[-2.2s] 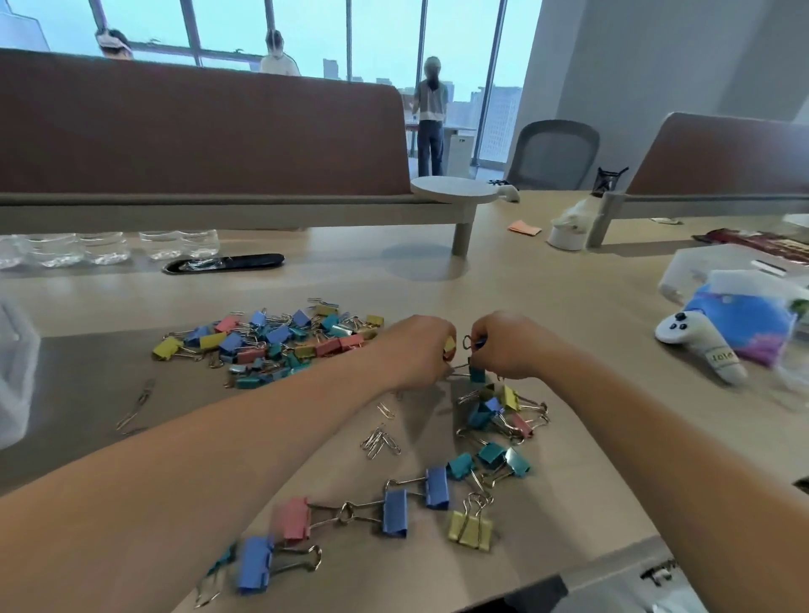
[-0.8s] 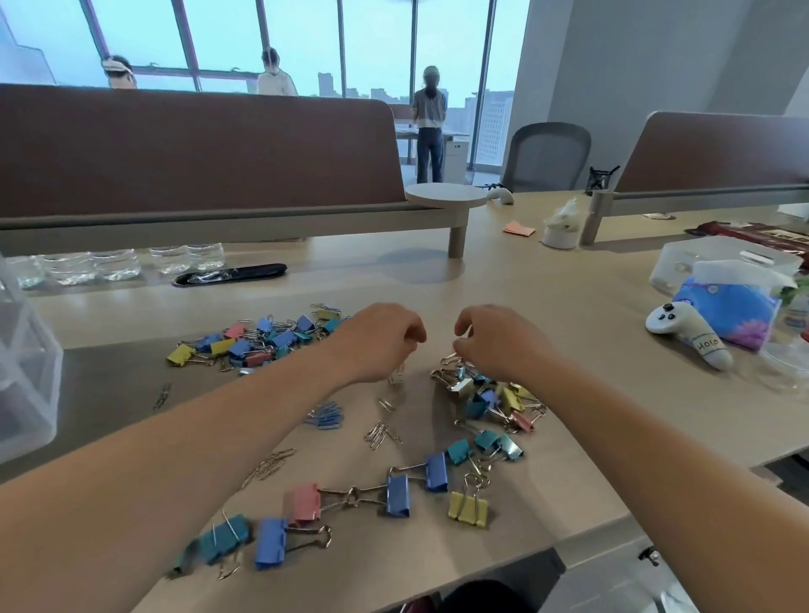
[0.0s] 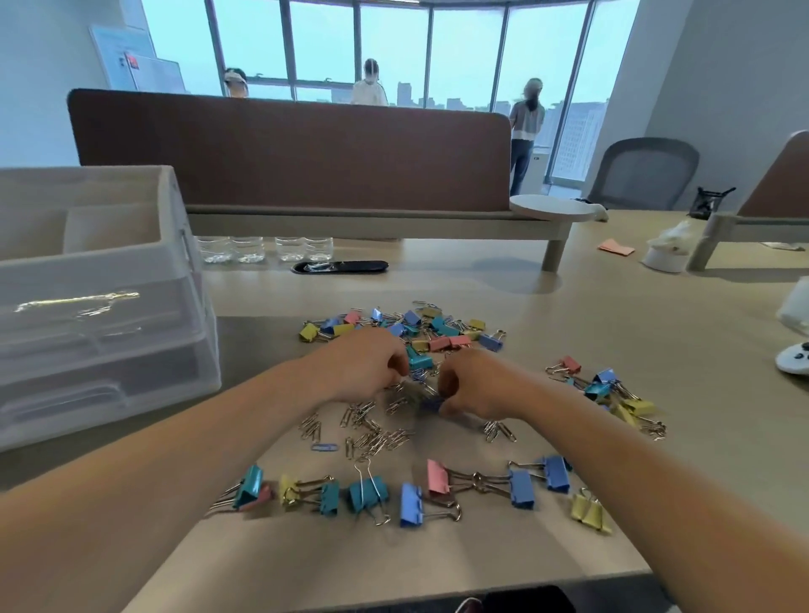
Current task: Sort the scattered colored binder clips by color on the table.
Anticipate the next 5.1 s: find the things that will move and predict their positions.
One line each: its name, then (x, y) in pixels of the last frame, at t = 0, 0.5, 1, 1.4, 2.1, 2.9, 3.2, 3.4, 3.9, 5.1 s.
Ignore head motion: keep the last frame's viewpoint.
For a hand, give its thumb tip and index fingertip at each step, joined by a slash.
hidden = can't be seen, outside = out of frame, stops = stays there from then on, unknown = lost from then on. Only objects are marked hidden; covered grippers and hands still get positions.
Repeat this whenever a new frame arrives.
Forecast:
bunch of blue paper clips: (431, 403) (423, 406) (415, 414) (410, 418) (391, 401) (328, 376) (322, 377) stops
left hand: (403, 371)/(408, 371) (359, 400)/(360, 398) (333, 437)/(337, 431) (331, 440)/(329, 437) (338, 380)/(335, 382) (310, 362)/(317, 363) (294, 384)/(292, 379) (294, 396)/(287, 391) (299, 397)/(287, 395) (355, 356)/(367, 359)
right hand: (436, 409)/(439, 394) (431, 411)/(432, 402) (433, 407)/(436, 408) (428, 409)/(433, 410) (408, 397)/(412, 399) (340, 362)/(345, 359) (343, 361)/(337, 351) (351, 368)/(343, 366) (355, 382)/(347, 375) (397, 355)/(384, 360)

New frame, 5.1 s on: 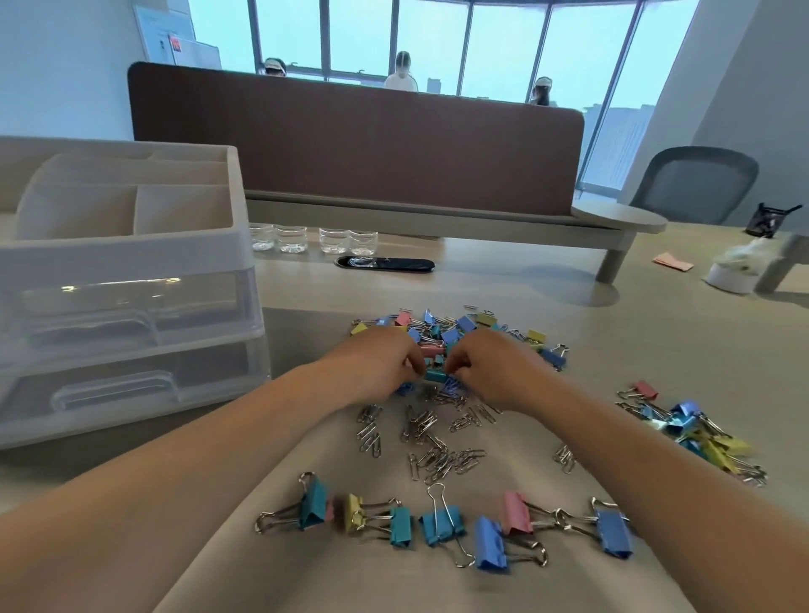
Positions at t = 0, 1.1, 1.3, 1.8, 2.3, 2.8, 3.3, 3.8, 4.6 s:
left hand: (414, 364)/(424, 367) (425, 387)/(439, 386) (420, 387)/(431, 392) (417, 400)/(438, 401) (400, 393)/(433, 387) (368, 379)/(397, 386) (376, 368)/(404, 357) (370, 376)/(397, 367) (376, 379)/(412, 375)
right hand: (459, 366)/(442, 370) (452, 391)/(447, 387) (454, 391)/(450, 391) (457, 405)/(447, 408) (461, 395)/(442, 401) (425, 384)/(408, 385) (468, 384)/(451, 394) (430, 391)/(408, 392) (444, 381)/(435, 397)

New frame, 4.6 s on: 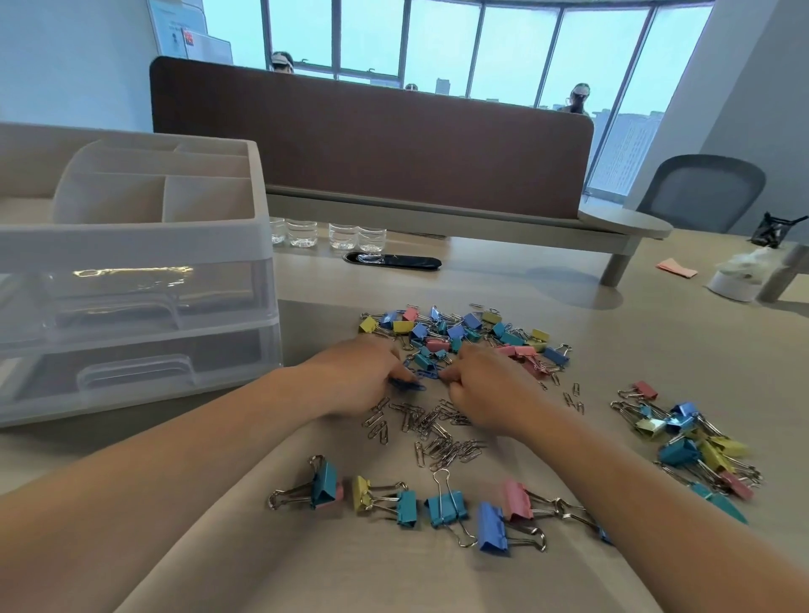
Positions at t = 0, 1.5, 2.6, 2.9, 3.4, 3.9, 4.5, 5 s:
bunch of silver paper clips: (432, 434) (432, 434) (432, 434) (432, 434) (432, 434) (427, 423) (421, 425) (412, 422)
left hand: (385, 370)/(420, 368) (388, 361)/(424, 341) (335, 378)/(359, 373) (329, 376)/(357, 369) (333, 376)/(367, 364) (344, 402)/(370, 398) (369, 407)/(381, 388) (368, 418)/(384, 396)
right hand: (451, 374)/(442, 390) (436, 371)/(422, 369) (427, 378)/(413, 382) (420, 376)/(402, 365) (441, 381)/(428, 372) (457, 431)/(458, 423) (452, 426)/(442, 388) (437, 435)/(431, 413)

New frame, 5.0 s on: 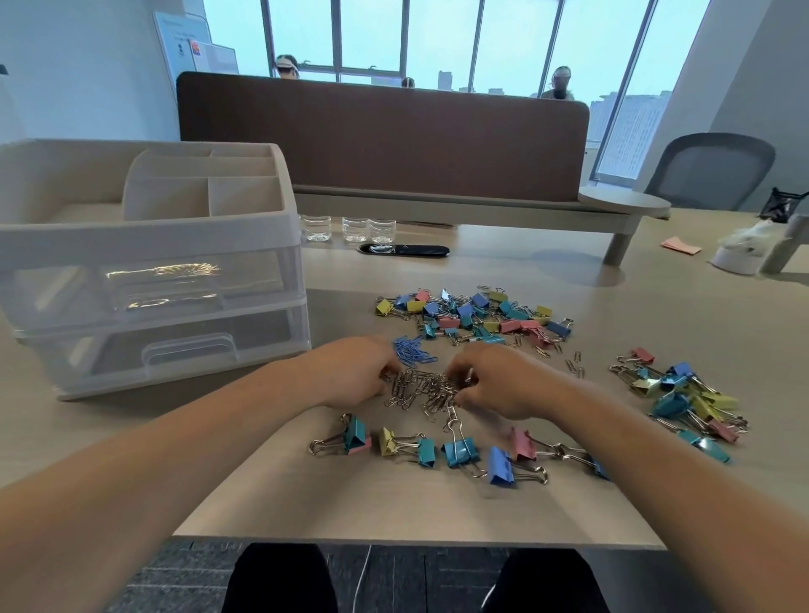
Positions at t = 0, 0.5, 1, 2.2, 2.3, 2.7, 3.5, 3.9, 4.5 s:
left hand: (389, 383)/(402, 365) (403, 400)/(402, 368) (415, 386)/(423, 366) (419, 399)/(410, 360) (415, 407)/(411, 361) (417, 388)/(424, 368) (428, 383)/(423, 378) (423, 370)/(426, 372) (424, 367)/(428, 373)
right hand: (450, 396)/(444, 378) (466, 408)/(472, 378) (442, 395)/(439, 366) (460, 406)/(458, 364) (465, 409)/(462, 373) (444, 397)/(442, 375) (439, 391)/(437, 384) (439, 383)/(434, 376) (444, 374)/(437, 372)

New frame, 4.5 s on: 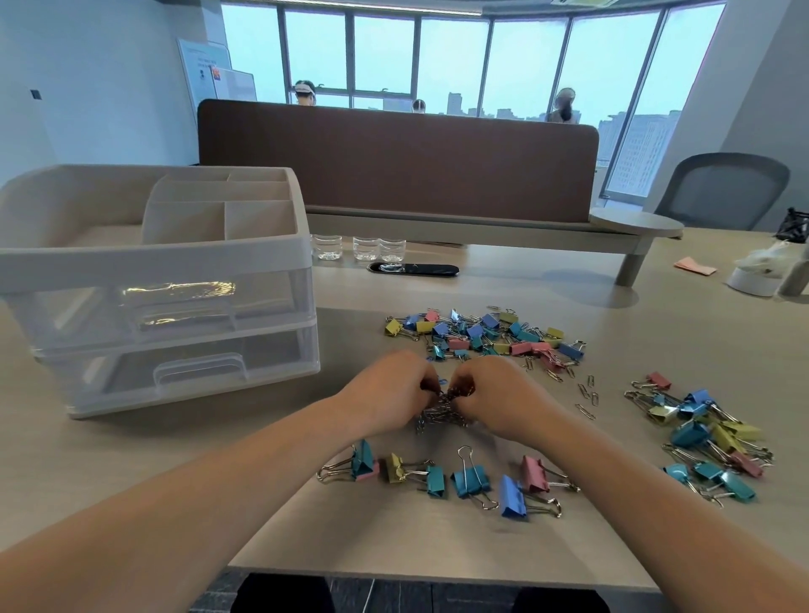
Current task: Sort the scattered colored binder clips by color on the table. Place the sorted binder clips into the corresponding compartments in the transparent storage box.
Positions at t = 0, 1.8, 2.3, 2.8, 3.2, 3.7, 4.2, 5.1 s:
bunch of silver paper clips: (442, 402) (307, 229) (181, 213) hidden hidden hidden hidden hidden
left hand: (433, 391)/(437, 396) (300, 216)/(303, 228) (170, 194)/(177, 212) (159, 188)/(180, 196) (319, 263)/(322, 270) (412, 424)/(435, 388) (438, 412)/(442, 390) (439, 410)/(440, 392)
right hand: (454, 398)/(447, 395) (312, 224)/(317, 235) (183, 213)/(197, 220) (213, 203)/(201, 215) (366, 264)/(364, 271) (480, 410)/(465, 380) (463, 406)/(457, 388) (450, 413)/(450, 396)

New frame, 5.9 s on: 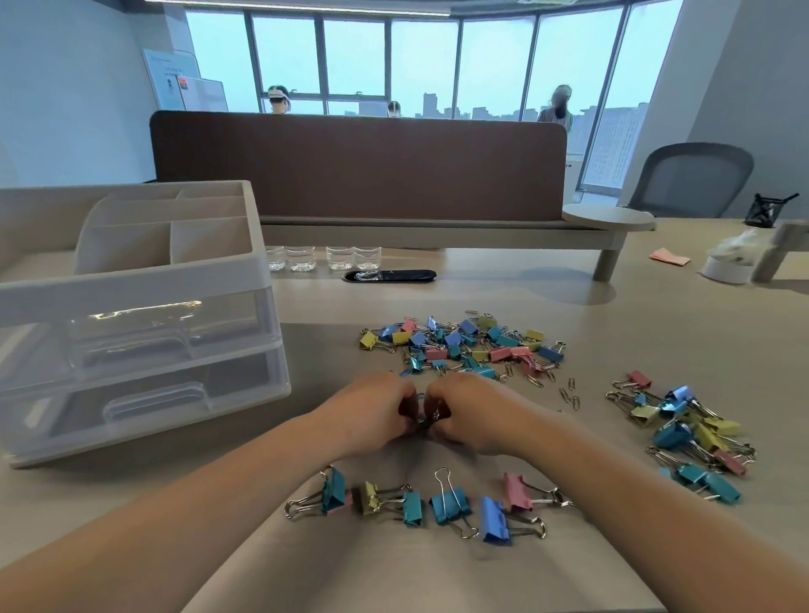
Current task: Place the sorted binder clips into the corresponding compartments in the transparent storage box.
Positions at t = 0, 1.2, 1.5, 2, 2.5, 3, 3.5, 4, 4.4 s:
left hand: (416, 418)/(411, 412) (412, 417)/(413, 413) (407, 416)/(406, 420) (402, 414)/(407, 418) (405, 416)/(410, 418) (409, 415)/(409, 416) (396, 404)/(396, 415) (403, 403)/(396, 418) (403, 401)/(394, 409)
right hand: (428, 425)/(429, 414) (430, 431)/(433, 425) (432, 427)/(429, 425) (438, 429)/(426, 425) (440, 420)/(430, 420) (442, 416)/(428, 413) (439, 407)/(427, 404) stops

